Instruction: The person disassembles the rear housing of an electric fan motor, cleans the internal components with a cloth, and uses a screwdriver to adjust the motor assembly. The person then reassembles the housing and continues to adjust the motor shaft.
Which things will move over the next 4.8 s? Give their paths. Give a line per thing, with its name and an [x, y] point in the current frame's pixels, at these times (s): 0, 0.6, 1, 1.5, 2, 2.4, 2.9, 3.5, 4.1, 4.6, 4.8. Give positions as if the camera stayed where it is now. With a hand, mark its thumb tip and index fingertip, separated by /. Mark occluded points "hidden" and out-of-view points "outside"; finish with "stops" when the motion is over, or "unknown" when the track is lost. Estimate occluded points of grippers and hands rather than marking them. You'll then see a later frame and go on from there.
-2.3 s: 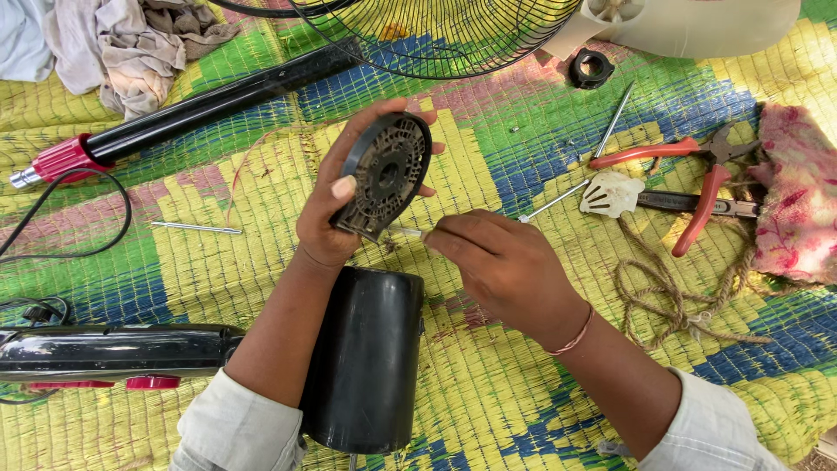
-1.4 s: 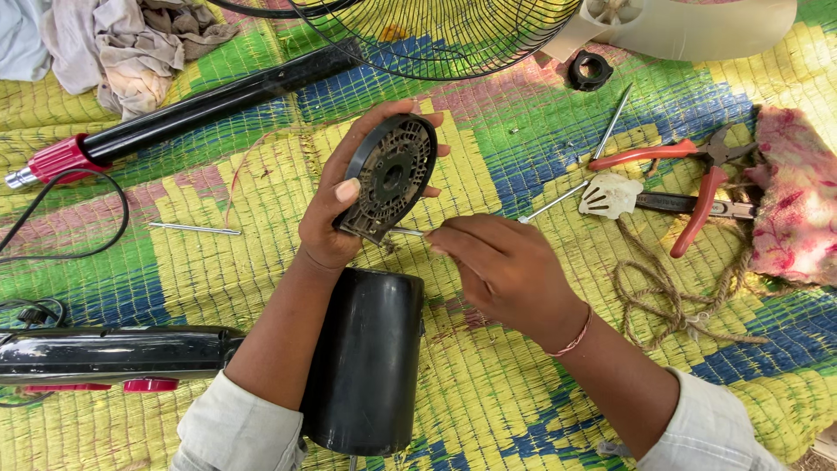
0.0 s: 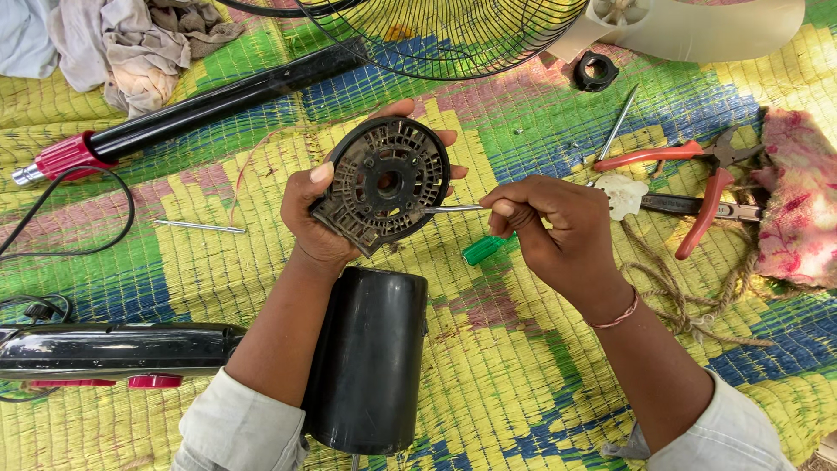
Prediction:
round black vented motor cover: [385, 182] [391, 186] [391, 190] [387, 187] [396, 193] [398, 195] [404, 199] stops
flat-tipped metal screwdriver shaft: [464, 208] [463, 211] [441, 229] [448, 227] [415, 217] [398, 230] [449, 182] [426, 204] [424, 216] [428, 214] [437, 201]
left hand: [327, 169]/[416, 102] [333, 173]/[421, 108] [340, 174]/[423, 115] [330, 172]/[419, 110] [347, 175]/[430, 121] [344, 171]/[432, 121] [357, 177]/[441, 133] [356, 176]/[439, 130] [362, 182]/[443, 134] stops
right hand: [496, 200]/[486, 202] [488, 201]/[478, 209] [475, 215]/[469, 221] [471, 219]/[466, 217] [442, 232]/[432, 210] [424, 252]/[417, 231] [464, 214]/[464, 192] [441, 239]/[436, 207] [444, 238]/[437, 213] [444, 238]/[440, 215] [447, 232]/[441, 208]

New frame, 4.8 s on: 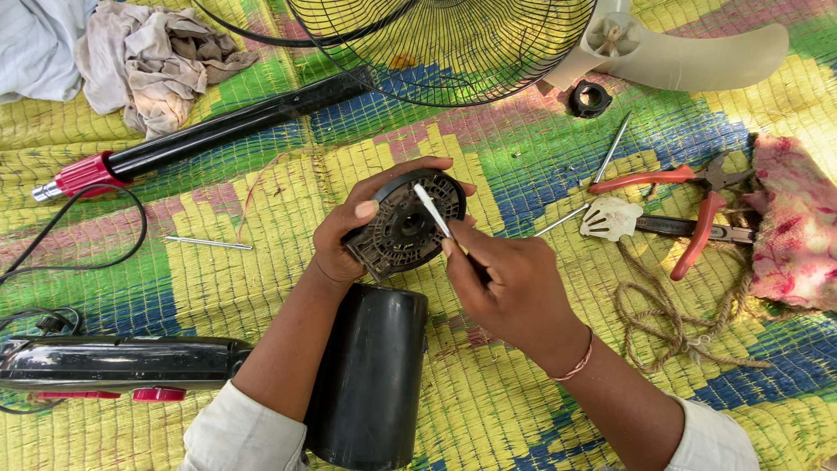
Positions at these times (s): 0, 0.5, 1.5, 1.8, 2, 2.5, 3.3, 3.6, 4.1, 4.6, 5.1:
round black vented motor cover: [408, 222] [409, 224] [405, 220] [407, 223] [408, 221] [415, 220] [412, 224] [414, 226] [415, 227] [423, 240] [404, 221]
flat-tipped metal screwdriver shaft: [439, 220] [442, 228] [467, 226] [455, 236] [455, 232] [480, 228] [451, 222] [460, 232] [467, 233] [469, 232] [481, 249]
left hand: [372, 204]/[446, 160] [375, 203]/[448, 161] [365, 202]/[441, 154] [370, 204]/[444, 158] [374, 209]/[445, 156] [386, 222]/[444, 157] [379, 214]/[446, 159] [384, 221]/[448, 163] [389, 225]/[450, 166] [416, 253]/[462, 194] [370, 209]/[418, 143]
right hand: [449, 250]/[443, 227] [451, 252]/[444, 227] [475, 231]/[478, 228] [459, 242]/[463, 236] [458, 246]/[465, 237] [484, 229]/[493, 237] [455, 242]/[469, 251] [458, 245]/[476, 256] [467, 245]/[481, 251] [481, 256]/[499, 262] [494, 273]/[513, 281]

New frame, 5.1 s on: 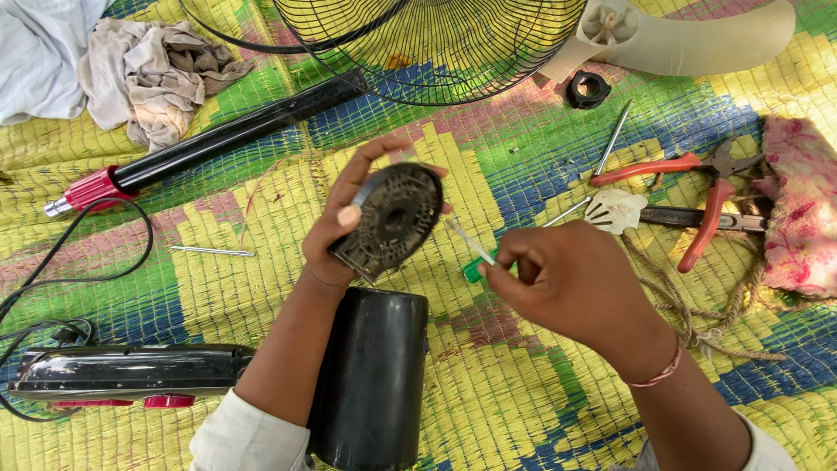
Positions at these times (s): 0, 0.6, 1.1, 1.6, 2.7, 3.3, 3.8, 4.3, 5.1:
round black vented motor cover: [392, 220] [395, 229] [398, 231] [399, 232] [424, 217] [423, 214] [414, 201] [410, 199] [371, 200]
flat-tipped metal screwdriver shaft: [475, 245] [456, 222] [447, 229] [442, 228] [476, 224] [499, 207] [479, 199] [491, 235] [500, 219]
left hand: [355, 210]/[403, 140] [351, 211]/[398, 180] [359, 221]/[400, 185] [361, 220]/[402, 183] [426, 266]/[416, 170] [452, 276]/[424, 153] [440, 254]/[411, 143] [433, 241]/[396, 137] [302, 186]/[386, 129]
right hand: [489, 269]/[509, 276] [468, 253]/[474, 243] [457, 253]/[466, 263] [452, 256]/[463, 267] [477, 235]/[480, 223] [500, 208]/[500, 204] [501, 218]/[505, 202] [483, 229]/[491, 219] [519, 235]/[530, 242]

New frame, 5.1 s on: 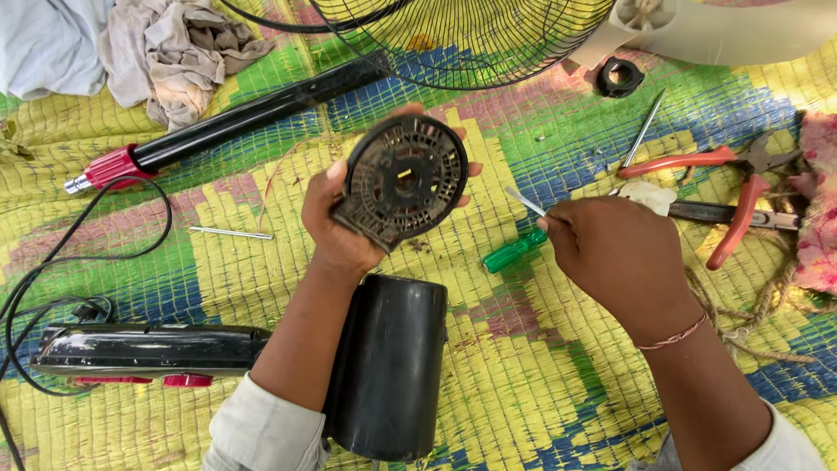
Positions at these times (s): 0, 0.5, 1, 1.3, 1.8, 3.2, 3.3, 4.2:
round black vented motor cover: [404, 179] [403, 189] [402, 209] [417, 188] [419, 189] [447, 204] [444, 200] [428, 200]
flat-tipped metal screwdriver shaft: [530, 205] [536, 217] [538, 228] [547, 219] [519, 233] [537, 241] stops
pink floral cloth: [817, 205] [817, 205] [817, 205] [817, 205] [817, 205] [447, 180] [440, 178] [490, 125]
left hand: [337, 161]/[421, 105] [340, 183]/[431, 105] [300, 202]/[459, 135] [372, 186]/[449, 116] [390, 175]/[437, 119] [433, 190]/[460, 146] [435, 181]/[461, 132] [389, 158]/[433, 155]
right hand: [548, 222]/[559, 230] [556, 230]/[568, 240] [552, 249]/[564, 250] [545, 243]/[561, 223] [507, 262]/[518, 257] [460, 219]/[448, 188] [452, 224]/[433, 194] [543, 158]/[531, 143]

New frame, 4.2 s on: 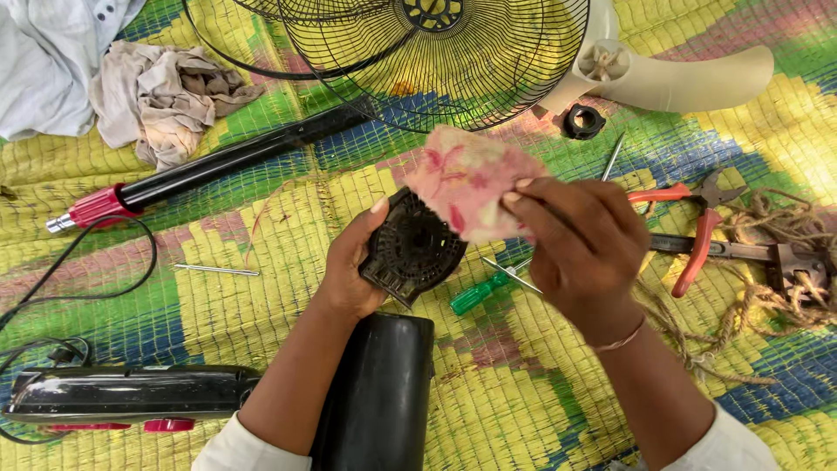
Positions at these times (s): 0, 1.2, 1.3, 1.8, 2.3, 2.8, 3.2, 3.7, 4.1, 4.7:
round black vented motor cover: [416, 243] [378, 214] [376, 215] [382, 221] [399, 233] [481, 246] [522, 151] [566, 161] [612, 135] [693, 144]
pink floral cloth: [473, 186] [512, 239] [516, 237] [696, 162] [682, 172] stops
left hand: [379, 205]/[420, 202] [317, 195]/[365, 138] [314, 193]/[362, 135] [311, 199]/[368, 136] [367, 234]/[390, 148] [372, 216]/[355, 139] [320, 176]/[352, 146] [284, 169]/[332, 149] [186, 201]/[223, 177] [261, 181]/[307, 177]
right hand: [521, 212]/[509, 199] [524, 229]/[508, 179] [526, 230]/[512, 182] [746, 176]/[727, 163] [588, 188]/[609, 144] [515, 238]/[499, 233] [543, 183]/[518, 185] [593, 174]/[593, 158] [646, 155]/[655, 133] [732, 139]/[749, 113]

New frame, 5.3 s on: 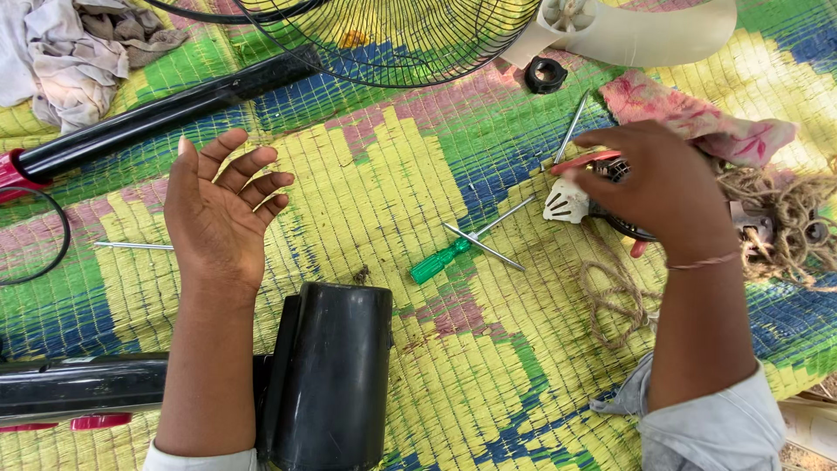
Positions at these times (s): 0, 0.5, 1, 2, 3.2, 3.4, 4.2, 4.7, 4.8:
round black vented motor cover: [621, 183] [637, 198] [710, 236] stops
black fan motor body with red controls: [330, 375] [330, 375] [330, 375] [330, 375] [360, 344] [338, 280] [316, 215] [313, 226] [315, 235]
red-handled pliers: [602, 160] [669, 207] [641, 213] [651, 195] hidden hidden [662, 220] stops
white slotted plastic piece: [565, 200] [582, 209] [634, 270] stops
pointed steel rod: [572, 127] [572, 127] [572, 127] [614, 127] [636, 155] stops
left hand: [180, 142]/[240, 139] [175, 140]/[238, 138] [175, 142]/[240, 140] [179, 141]/[241, 139] [346, 395]/[370, 363] [314, 258]/[323, 233] [297, 177]/[295, 168] [289, 188]/[288, 171] [289, 205]/[289, 185]
right hand: [582, 177]/[590, 141] [605, 241]/[602, 182] [589, 173]/[614, 163] [667, 142]/[657, 127] [580, 168]/[575, 162] [583, 166]/[578, 159] [372, 292]/[390, 290] [435, 236]/[442, 231] [514, 175]/[530, 168]

